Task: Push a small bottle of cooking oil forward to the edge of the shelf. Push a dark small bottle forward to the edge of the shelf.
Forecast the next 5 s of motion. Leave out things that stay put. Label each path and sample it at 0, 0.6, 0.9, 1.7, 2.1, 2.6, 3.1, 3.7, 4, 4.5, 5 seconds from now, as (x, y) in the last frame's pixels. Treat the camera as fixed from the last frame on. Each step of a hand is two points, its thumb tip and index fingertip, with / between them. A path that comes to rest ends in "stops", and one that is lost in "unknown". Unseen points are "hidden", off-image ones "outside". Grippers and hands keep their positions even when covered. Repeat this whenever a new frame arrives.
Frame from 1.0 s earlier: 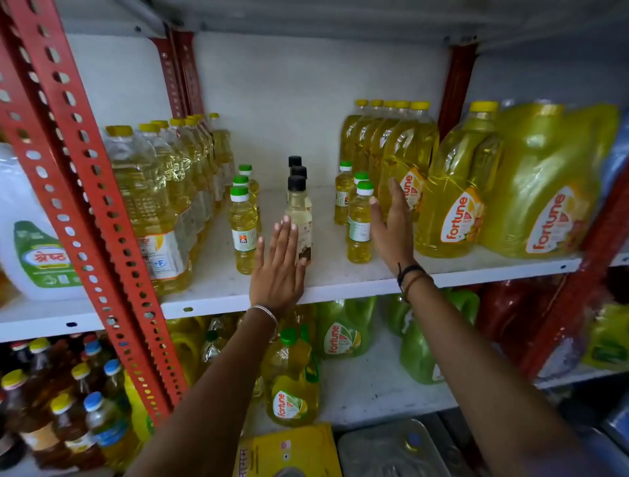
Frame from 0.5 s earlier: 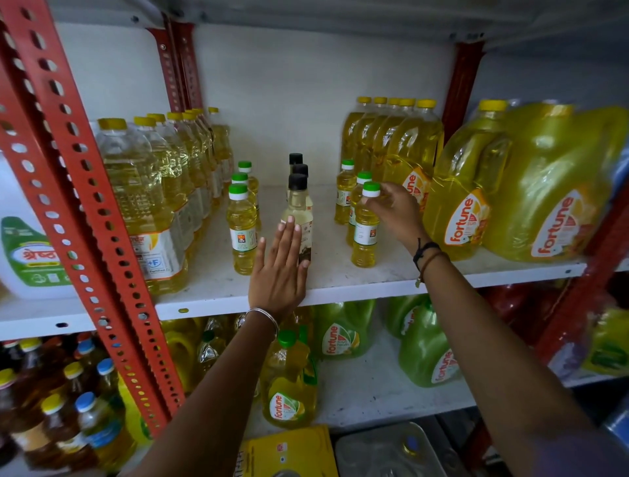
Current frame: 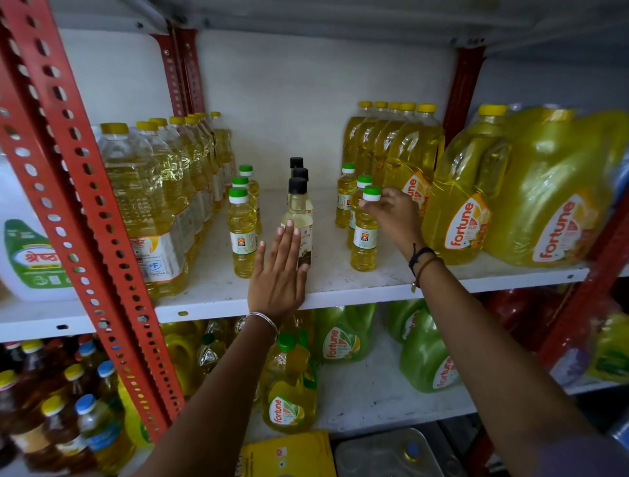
small green-capped oil bottle: (366, 231) (371, 232) (376, 237) (382, 243) stops
small black-capped bottle: (300, 223) (300, 223) (300, 223) (300, 223) (300, 223) (300, 223) (295, 229) (306, 229) (306, 229) (308, 238) (313, 243)
left hand: (303, 263)/(291, 228) (303, 263)/(293, 230) (304, 263)/(293, 229) (303, 263)/(293, 230) (303, 265)/(293, 230) (267, 255)/(255, 219) stops
right hand: (359, 202)/(369, 199) (362, 198)/(371, 202) (368, 201)/(377, 205) (376, 207)/(385, 207) (376, 208)/(385, 208) (379, 196)/(399, 184) (291, 205)/(305, 190) (302, 206)/(313, 199) (298, 206)/(310, 201) (304, 210)/(309, 206) (310, 215)/(320, 206)

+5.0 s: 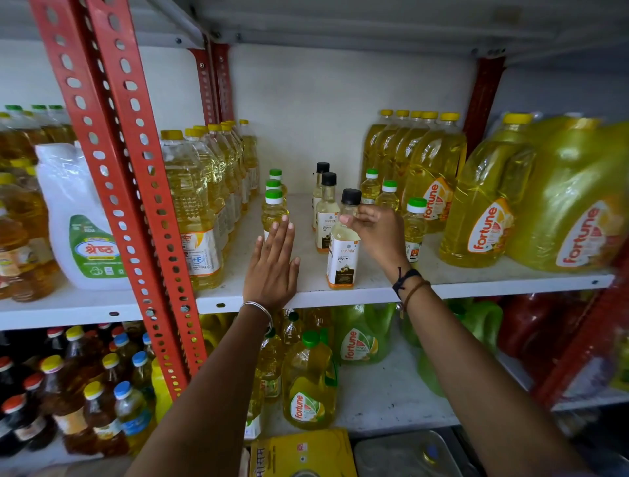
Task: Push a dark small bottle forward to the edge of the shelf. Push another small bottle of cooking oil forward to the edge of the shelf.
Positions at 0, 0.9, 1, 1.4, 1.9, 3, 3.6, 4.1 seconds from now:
small green-capped oil bottle: (273, 225) (273, 225) (273, 225) (273, 225) (273, 225) (269, 235) (271, 248) (270, 249)
left hand: (296, 255)/(287, 222) (296, 255)/(286, 223) (296, 254)/(286, 222) (286, 248)/(274, 216) (225, 232)/(214, 195) stops
right hand: (343, 215)/(351, 208) (341, 216)/(355, 206) (340, 217)/(353, 206) (340, 216)/(361, 202) (282, 204)/(297, 191) (253, 204)/(270, 204) (260, 214)/(270, 213) (257, 214)/(269, 213)

